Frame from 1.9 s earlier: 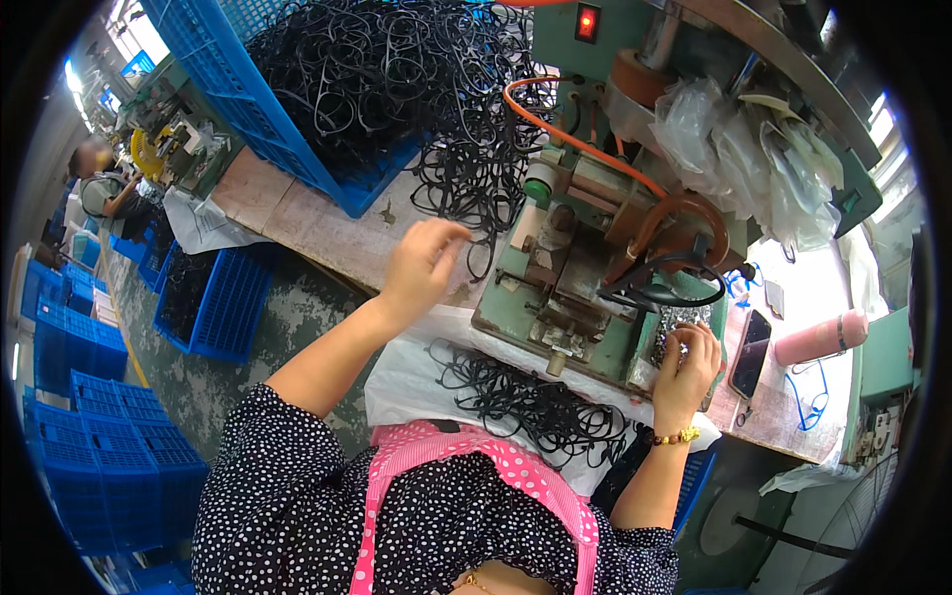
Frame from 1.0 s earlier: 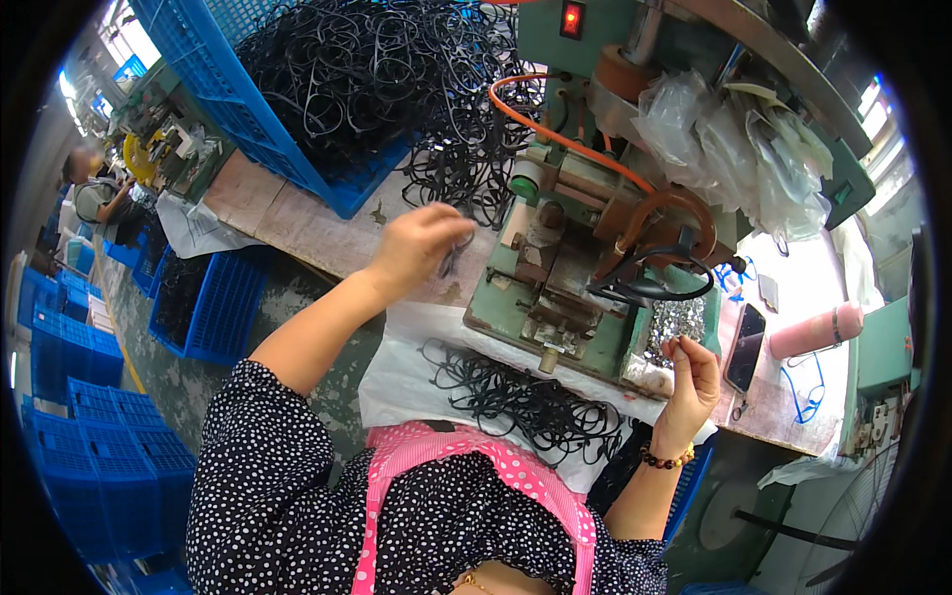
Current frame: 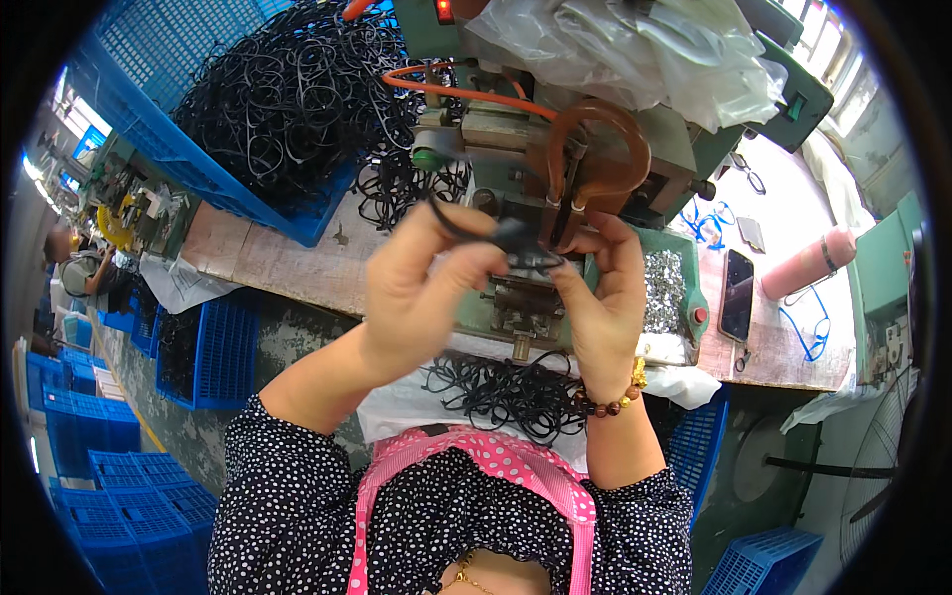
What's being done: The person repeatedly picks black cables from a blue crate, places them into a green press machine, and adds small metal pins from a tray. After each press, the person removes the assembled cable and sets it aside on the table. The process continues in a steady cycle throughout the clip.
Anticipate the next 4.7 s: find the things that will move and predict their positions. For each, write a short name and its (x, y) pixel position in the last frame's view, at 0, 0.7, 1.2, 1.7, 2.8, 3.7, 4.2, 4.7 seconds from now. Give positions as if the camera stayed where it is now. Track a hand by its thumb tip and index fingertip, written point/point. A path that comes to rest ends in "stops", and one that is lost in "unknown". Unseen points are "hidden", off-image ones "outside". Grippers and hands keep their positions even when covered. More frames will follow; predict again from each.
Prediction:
black eyeglass frame: (491, 231) (592, 247) (613, 253) (613, 253) hidden hidden hidden hidden
black eyeglass frame: hidden hidden hidden hidden (406, 170) (581, 258) (587, 247) (598, 249)
black eyeglass frame: hidden hidden hidden hidden hidden (327, 277) (327, 277) (341, 262)
left hand: (481, 242)/(486, 221) (554, 279)/(548, 254) (351, 135)/(350, 131) (301, 96)/(292, 99) (382, 203)/(400, 186) (549, 279)/(543, 259) (496, 276)/(491, 254) (351, 257)/(339, 253)
right hand: (557, 262)/(588, 213) (642, 314)/(651, 297) (656, 292)/(657, 291) (660, 296)/(658, 287) (567, 262)/(593, 223) (683, 292)/(692, 273) (642, 290)/(645, 287) (660, 296)/(661, 286)

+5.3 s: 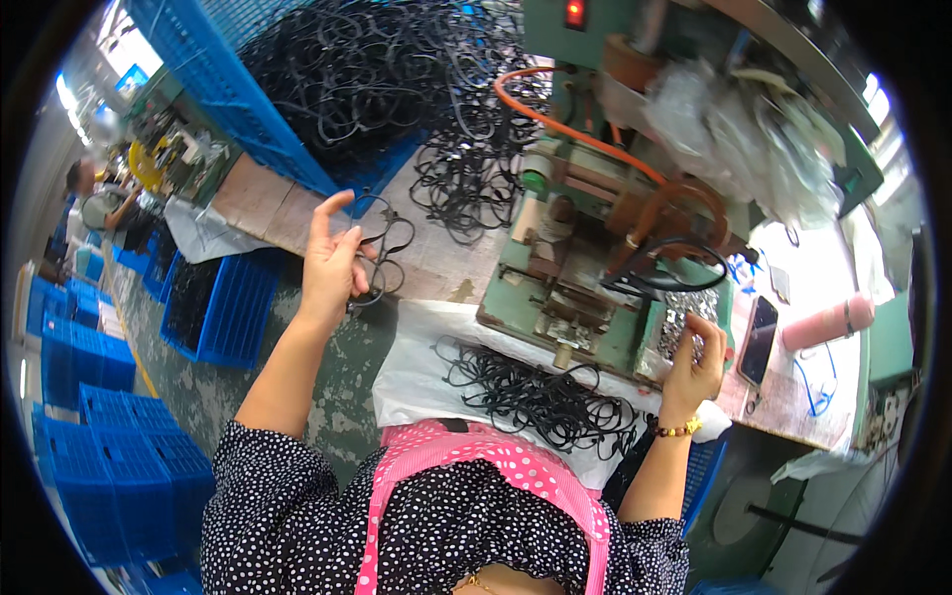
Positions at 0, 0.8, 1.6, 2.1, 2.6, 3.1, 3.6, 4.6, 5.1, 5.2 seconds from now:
black eyeglass frame: (357, 238) (499, 186) (657, 262) (658, 285) (662, 272) (662, 272) (662, 272) hidden hidden hidden
black eyeglass frame: (390, 256) (390, 256) (390, 256) (390, 256) (392, 253) (363, 229) (454, 203) (512, 152) (618, 270) (629, 265)
left hand: (357, 228)/(354, 201) (470, 224)/(487, 214) (611, 289)/(611, 274) (613, 301)/(610, 276) (385, 246)/(405, 231) (372, 242)/(369, 244) (449, 221)/(456, 195) (491, 154)/(511, 142) (592, 285)/(601, 275) (600, 286)/(607, 276)
right hand: (689, 331)/(690, 320) (642, 294)/(654, 273) (693, 309)/(713, 283) (668, 335)/(678, 330) (685, 329)/(690, 327) (687, 336)/(690, 327) (690, 334)/(690, 324) (608, 282)/(651, 242) (632, 291)/(664, 253) (663, 305)/(690, 272)

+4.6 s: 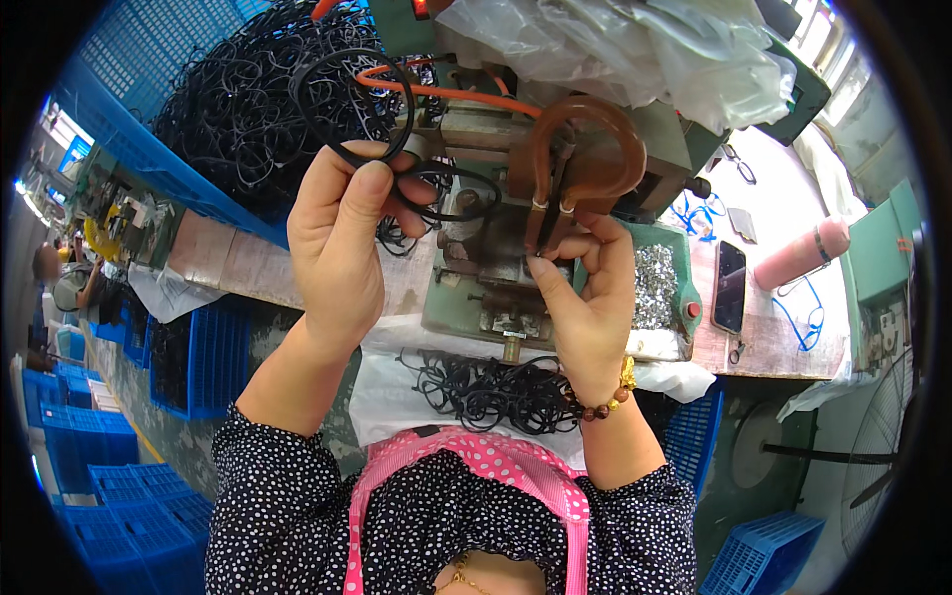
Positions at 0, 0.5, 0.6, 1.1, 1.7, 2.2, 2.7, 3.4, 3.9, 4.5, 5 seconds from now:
black eyeglass frame: (399, 161) (543, 251) (557, 242) (576, 252) (607, 251) (607, 251) (607, 251) hidden hidden hidden hidden
black eyeglass frame: hidden hidden hidden hidden hidden (366, 229) (359, 238) (341, 243) (352, 248) (369, 260) (415, 158)
left hand: (366, 171)/(388, 153) (505, 275)/(513, 263) (519, 274)/(524, 262) (535, 283)/(532, 258) (383, 212)/(377, 204) (355, 223)/(348, 220) (352, 226)/(342, 220) (323, 215)/(328, 215) (322, 226)/(333, 219) (320, 250)/(342, 228) (381, 174)/(400, 154)
right hand: (536, 265)/(575, 214) (564, 268)/(592, 222) (603, 275)/(625, 236) (630, 311)/(638, 294) (634, 289)/(639, 279) (633, 297)/(639, 292) (650, 289)/(650, 286) (640, 292)/(644, 290) (649, 287)/(651, 274) (623, 285)/(633, 276) (541, 263)/(570, 222)

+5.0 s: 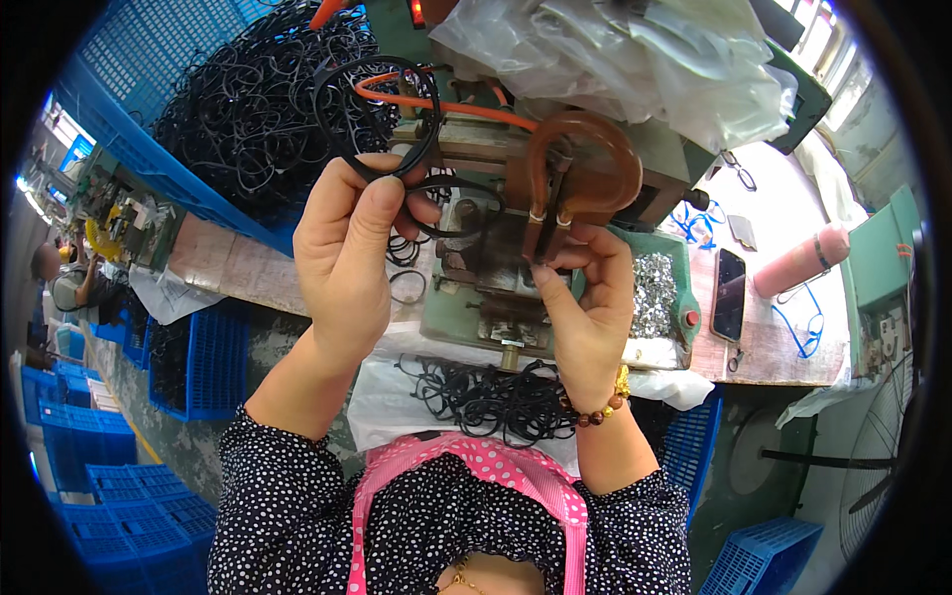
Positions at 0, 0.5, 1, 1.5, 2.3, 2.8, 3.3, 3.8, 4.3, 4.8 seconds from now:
black eyeglass frame: (416, 167) (449, 255) (573, 250) (578, 262) (569, 260) (569, 260) (569, 260) hidden hidden hidden
black eyeglass frame: (405, 283) (405, 283) (405, 283) (405, 283) (379, 281) (379, 252) (473, 278) (403, 175) (560, 240) (569, 279)
left hand: (383, 185)/(402, 165) (458, 301)/(468, 274) (532, 285)/(531, 261) (537, 294)/(533, 266) (360, 301)/(362, 293) (371, 269)/(373, 258) (425, 284)/(453, 263) (389, 195)/(410, 176) (526, 272)/(529, 256) (538, 302)/(530, 272)
right hand: (541, 273)/(570, 232) (579, 278)/(594, 243) (667, 294)/(677, 272) (636, 323)/(647, 308) (657, 302)/(658, 297) (648, 305)/(649, 297) (623, 280)/(635, 265) (534, 272)/(568, 227) (654, 286)/(672, 258) (664, 313)/(678, 293)

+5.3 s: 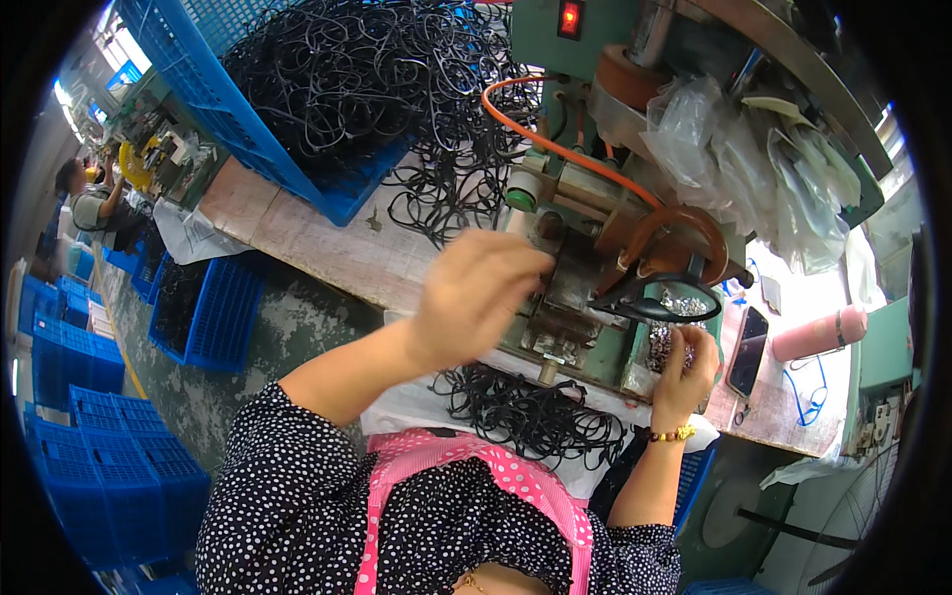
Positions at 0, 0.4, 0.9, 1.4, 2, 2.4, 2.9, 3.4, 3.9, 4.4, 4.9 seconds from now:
black eyeglass frame: hidden hidden (402, 79) (395, 120) (533, 169) (641, 278) (646, 297) (654, 297) (654, 297) (654, 297) hidden
black eyeglass frame: hidden hidden hidden hidden hidden hidden hidden hidden (438, 229) (439, 208) (499, 171)
left hand: (524, 274)/(536, 256) (419, 136)/(431, 123) (396, 74)/(401, 68) (381, 99)/(399, 113) (506, 179)/(518, 163) (602, 304)/(603, 291) (610, 323)/(611, 294) (474, 240)/(475, 223) (446, 220)/(438, 213) (416, 217)/(428, 203) (467, 190)/(498, 182)
right hand: (676, 333)/(679, 334) (685, 341)/(689, 331) (687, 342)/(688, 330) (683, 343)/(686, 332) (596, 299)/(640, 255) (642, 310)/(669, 276) (666, 351)/(676, 338) (680, 341)/(684, 336) (679, 345)/(681, 335) (672, 339)/(677, 331) (618, 308)/(639, 282)

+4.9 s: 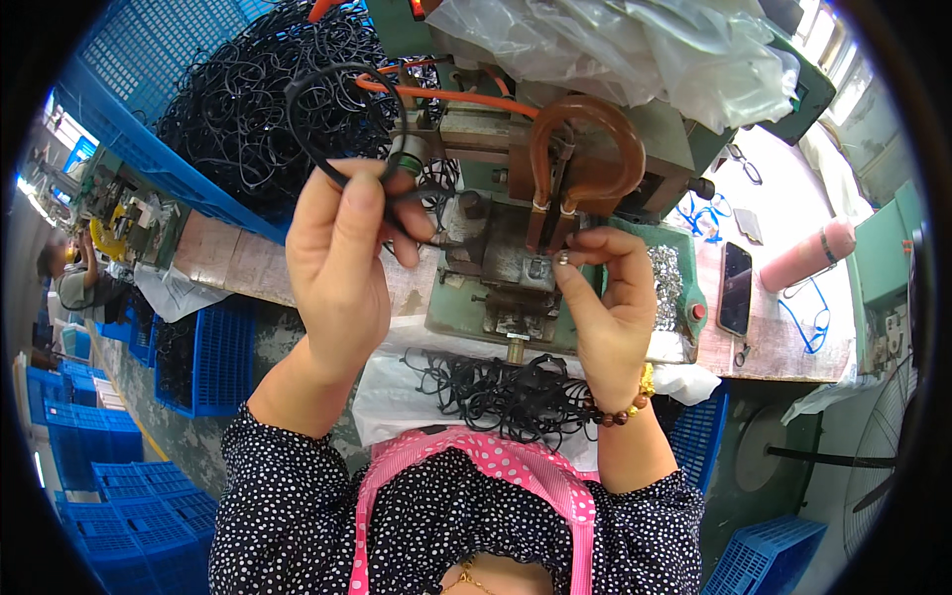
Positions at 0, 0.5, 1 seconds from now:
black eyeglass frame: (384, 167) (488, 256) (567, 244)
left hand: (354, 193)/(389, 177) (474, 268)/(480, 249) (538, 275)/(535, 259)
right hand: (563, 272)/(580, 240) (553, 265)/(580, 218) (695, 292)/(706, 276)

